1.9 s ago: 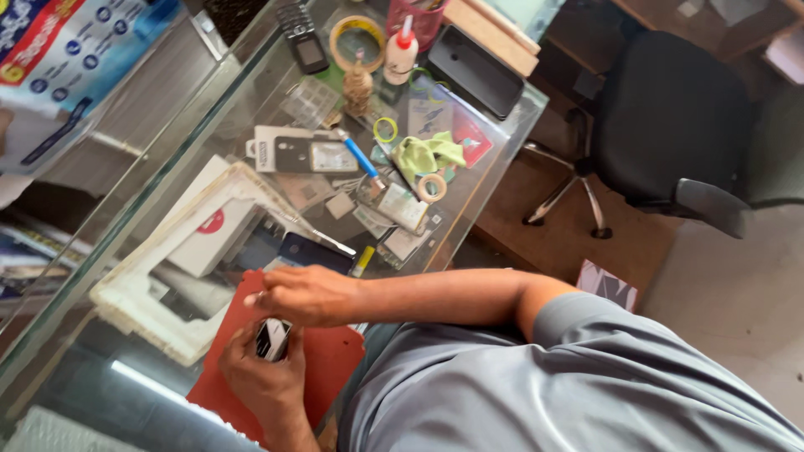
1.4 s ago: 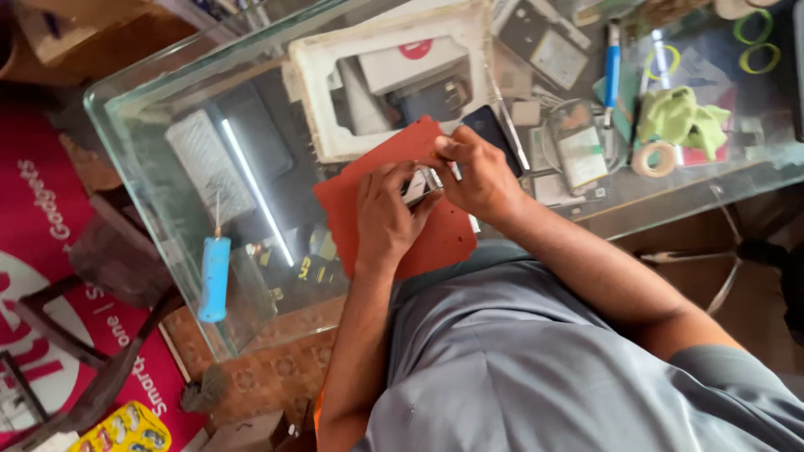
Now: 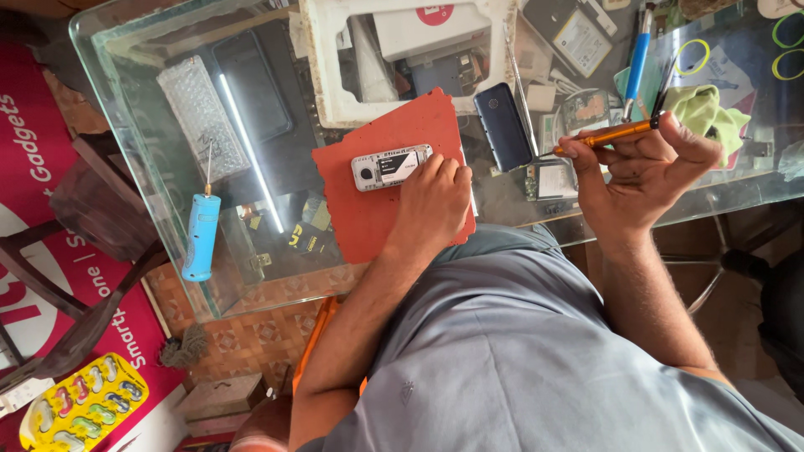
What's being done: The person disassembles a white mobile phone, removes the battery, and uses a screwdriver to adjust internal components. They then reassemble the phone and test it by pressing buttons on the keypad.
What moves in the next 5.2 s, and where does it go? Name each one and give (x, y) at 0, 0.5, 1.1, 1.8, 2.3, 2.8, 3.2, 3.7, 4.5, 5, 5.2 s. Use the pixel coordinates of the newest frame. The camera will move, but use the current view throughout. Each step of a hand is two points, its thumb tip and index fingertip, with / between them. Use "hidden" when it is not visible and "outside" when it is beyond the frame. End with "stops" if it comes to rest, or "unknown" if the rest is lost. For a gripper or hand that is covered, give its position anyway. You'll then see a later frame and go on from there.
orange precision screwdriver: (605, 136) (599, 142) (591, 151) (602, 149) (604, 149) (524, 203) (506, 220) (469, 218) (436, 176) (433, 172) (433, 170)
left hand: (456, 188)/(456, 187) (466, 195)/(470, 190) (453, 198)/(453, 193) (463, 183)/(463, 180) (469, 186)/(471, 186) (453, 211)/(424, 192) (460, 218)/(422, 198) (446, 208)/(410, 193) (407, 198)/(401, 168) (407, 192)/(401, 166) (412, 187)/(401, 162)
right hand: (575, 140)/(659, 130) (567, 151)/(648, 141) (564, 161)/(642, 146) (573, 154)/(658, 141) (573, 156)/(658, 144) (502, 210)/(564, 198) (488, 220)/(544, 217) (461, 219)/(483, 215) (443, 179)/(451, 170) (441, 174)/(451, 167) (441, 174)/(447, 163)

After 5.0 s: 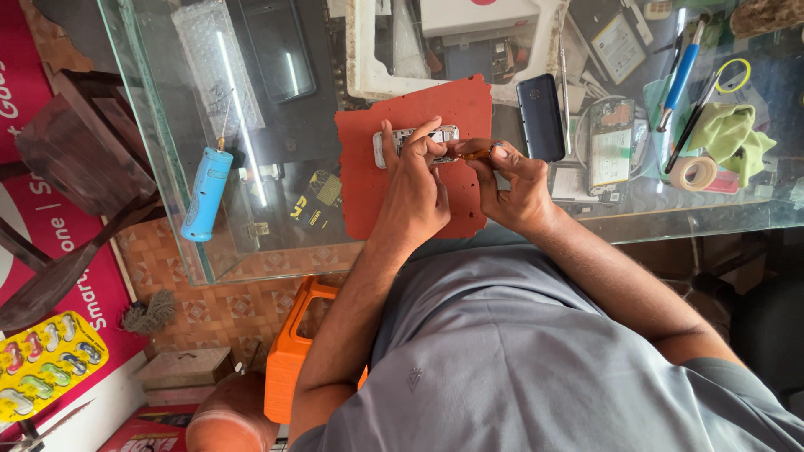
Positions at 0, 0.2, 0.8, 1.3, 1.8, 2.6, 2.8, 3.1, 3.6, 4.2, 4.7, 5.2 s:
keypad mobile phone: (416, 146) (416, 146) (418, 148) (419, 146) (421, 147) (419, 145) (415, 142) (421, 146) (396, 188) (204, 317) (43, 291) outside
orange precision screwdriver: (474, 154) (474, 153) (465, 157) (465, 153) (472, 157) (467, 163) (464, 153) (612, 82) (635, 85) hidden hidden hidden
dark blue phone back cover: (541, 118) (541, 118) (541, 118) (541, 118) (541, 118) (541, 118) (541, 118) (541, 118) (535, 116) (209, 333) (53, 291) outside
left hand: (433, 174)/(435, 145) (439, 169)/(437, 141) (450, 159)/(431, 124) (454, 158)/(430, 123) (452, 159)/(429, 124) (451, 159)/(431, 124) (450, 160)/(431, 122) (436, 161)/(414, 128) (403, 184)/(404, 167) (204, 322)/(218, 274) (55, 307)/(67, 267) outside
right hand: (476, 159)/(496, 151) (475, 158)/(494, 147) (458, 167)/(482, 145) (453, 171)/(473, 143) (454, 164)/(483, 145) (449, 159)/(479, 147) (463, 160)/(460, 145) (587, 119)/(636, 76) (533, 152)/(549, 140) (190, 315)/(162, 303) (23, 272)/(27, 264) outside

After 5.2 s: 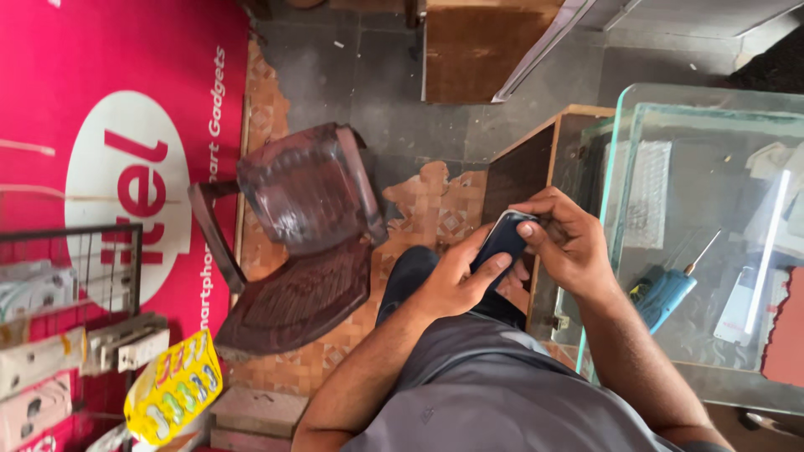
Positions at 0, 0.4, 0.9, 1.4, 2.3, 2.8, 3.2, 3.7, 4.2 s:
keypad mobile phone: (500, 244) (484, 147) outside outside outside outside outside outside outside
dark blue phone back cover: (501, 247) (486, 136) outside outside hidden hidden hidden hidden hidden
left hand: (509, 261)/(521, 235) (495, 174)/(497, 173) outside outside outside outside outside outside outside
right hand: (525, 227)/(517, 213) (493, 131)/(487, 130) outside outside outside outside outside outside outside

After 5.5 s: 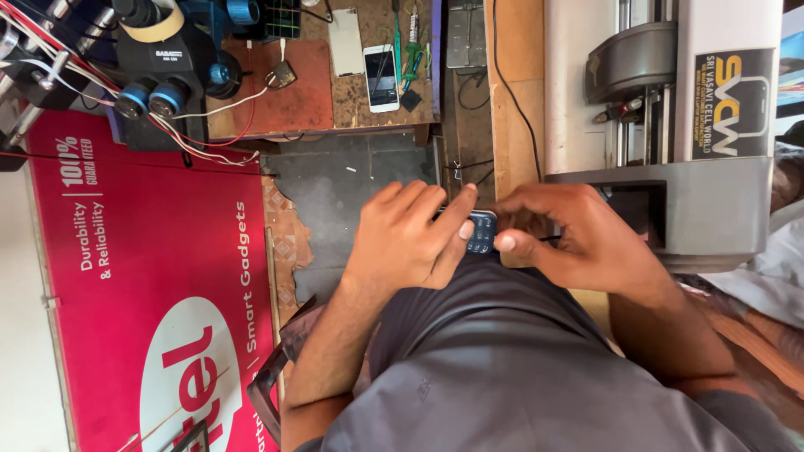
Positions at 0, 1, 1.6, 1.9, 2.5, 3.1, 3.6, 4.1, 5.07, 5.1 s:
keypad mobile phone: (467, 231) (453, 191) (459, 189) (477, 199) (471, 192) (464, 194) (459, 197) (470, 191) (462, 187) (462, 189)
black charging cable: (534, 239) (467, 258) (474, 252) (477, 251) (482, 250) (475, 249) (474, 250) (482, 249) stops
left hand: (468, 227)/(469, 189) (417, 190)/(457, 163) (406, 204)/(460, 156) (437, 210)/(482, 164) (450, 177)/(441, 129) (447, 165)/(443, 138) (469, 185)/(434, 157) (427, 168)/(430, 136) (427, 163)/(433, 140) (425, 162)/(434, 142)
right hand: (504, 235)/(498, 219) (501, 216)/(490, 230) (507, 209)/(488, 225) (472, 229)/(468, 208) (488, 212)/(470, 206) (483, 213)/(465, 206) (476, 215)/(464, 207) (491, 210)/(466, 201) (479, 223)/(463, 211) (478, 224)/(463, 213)

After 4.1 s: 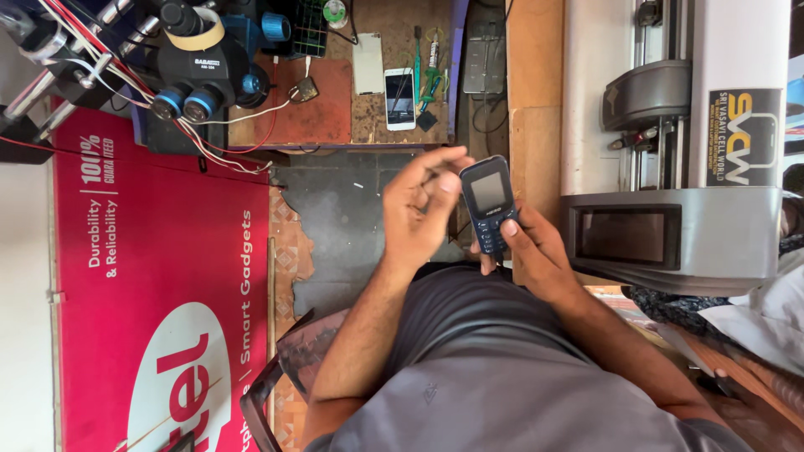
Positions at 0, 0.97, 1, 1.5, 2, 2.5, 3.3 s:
keypad mobile phone: (491, 205) (484, 201) (484, 202) (499, 207) (497, 208) (504, 198) (499, 188)
left hand: (455, 180)/(459, 150) (454, 175)/(460, 154) (452, 174)/(460, 156) (473, 205)/(465, 158) (472, 203)/(464, 165) (459, 195)/(454, 156) (428, 181)/(433, 151)
right hand: (511, 224)/(486, 214) (498, 237)/(483, 225) (497, 237)/(482, 226) (508, 238)/(490, 220) (512, 239)/(495, 227) (518, 234)/(500, 223) (513, 226)/(498, 211)

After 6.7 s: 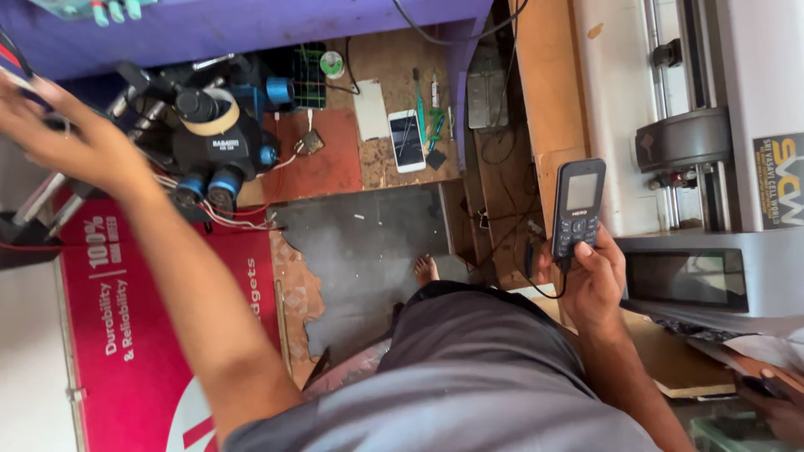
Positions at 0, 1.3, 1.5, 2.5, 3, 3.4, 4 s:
keypad mobile phone: (578, 210) (555, 248) (553, 249) (563, 262) (568, 272) (569, 270) (555, 265)
black charging cable: (562, 274) (580, 314) (576, 313) (586, 327) (576, 330) (583, 330) (577, 321)
left hand: (72, 112)/(47, 101) (555, 274)/(514, 208) (551, 273)/(512, 208) (561, 286)/(521, 221) (568, 296)/(540, 234) (569, 293)/(536, 230) (555, 283)/(516, 223)
right hand: (582, 247)/(562, 231) (573, 292)/(557, 266) (569, 298)/(556, 268) (581, 304)/(562, 277) (584, 281)/(570, 279) (590, 283)/(572, 277) (586, 290)/(565, 270)

